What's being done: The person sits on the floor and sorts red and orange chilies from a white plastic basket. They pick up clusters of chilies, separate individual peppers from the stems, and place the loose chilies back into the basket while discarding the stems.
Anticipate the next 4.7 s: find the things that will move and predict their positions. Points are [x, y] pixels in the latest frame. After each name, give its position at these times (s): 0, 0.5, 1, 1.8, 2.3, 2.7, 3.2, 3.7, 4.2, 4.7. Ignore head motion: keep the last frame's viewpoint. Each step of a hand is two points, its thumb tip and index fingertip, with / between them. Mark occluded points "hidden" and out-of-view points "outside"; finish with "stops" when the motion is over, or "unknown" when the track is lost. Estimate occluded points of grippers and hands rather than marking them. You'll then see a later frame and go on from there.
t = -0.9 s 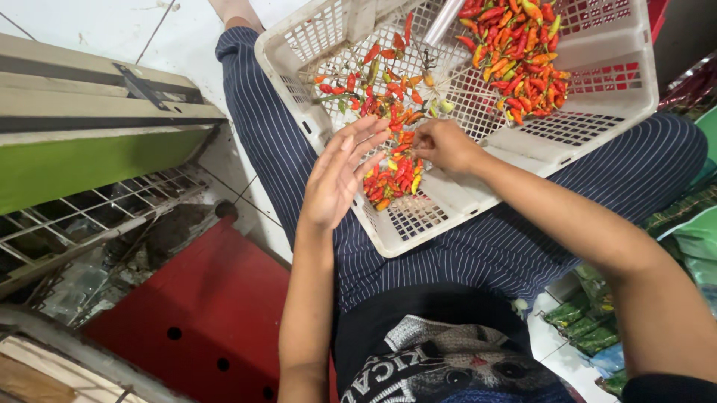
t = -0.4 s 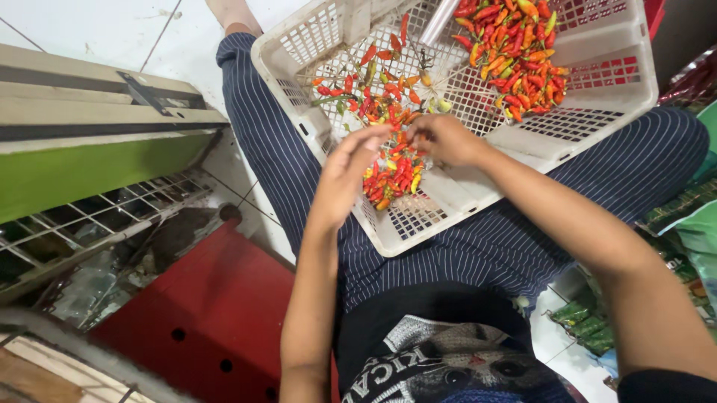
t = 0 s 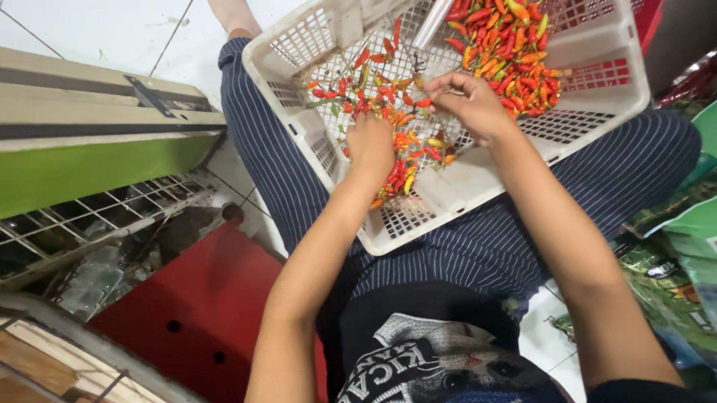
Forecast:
small red chili: [423, 103] [441, 97] [380, 143] [355, 150] stops
handful of red and orange chilies: [397, 179] [397, 179] [397, 179] [397, 179] [397, 179] [397, 179] [397, 179] [381, 185] stops
left hand: [379, 138]/[380, 133] [393, 146]/[392, 143] [378, 157]/[375, 144] [355, 165]/[347, 151] stops
right hand: [433, 96]/[429, 89] [447, 80]/[435, 79] [408, 162]/[410, 155] [395, 122]/[393, 133] [373, 168]/[375, 160] [370, 166]/[370, 150] [363, 174]/[368, 169] [377, 185]/[369, 172] [380, 204]/[355, 181] [379, 200]/[358, 182]

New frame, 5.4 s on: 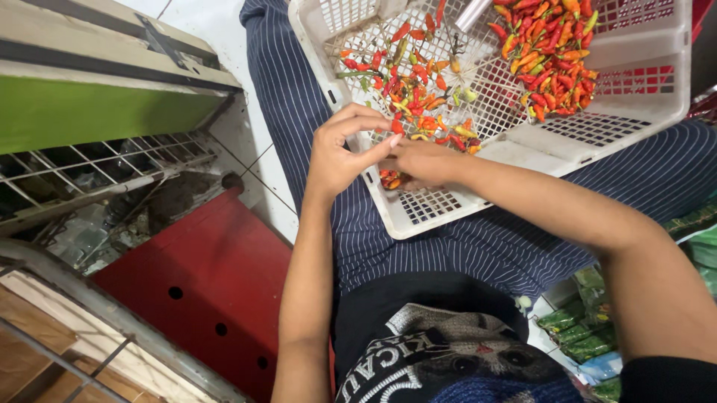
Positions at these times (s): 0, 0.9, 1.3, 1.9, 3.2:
handful of red and orange chilies: [393, 177] [392, 175] [394, 173] [400, 172] [584, 95]
left hand: [393, 141]/[388, 126] [391, 140]/[387, 126] [392, 141]/[388, 127] [389, 141]/[386, 127] [569, 106]/[582, 77]
right hand: [407, 191]/[375, 165] [399, 190]/[379, 164] [405, 185]/[385, 166] [400, 178]/[388, 169] [611, 98]/[633, 67]

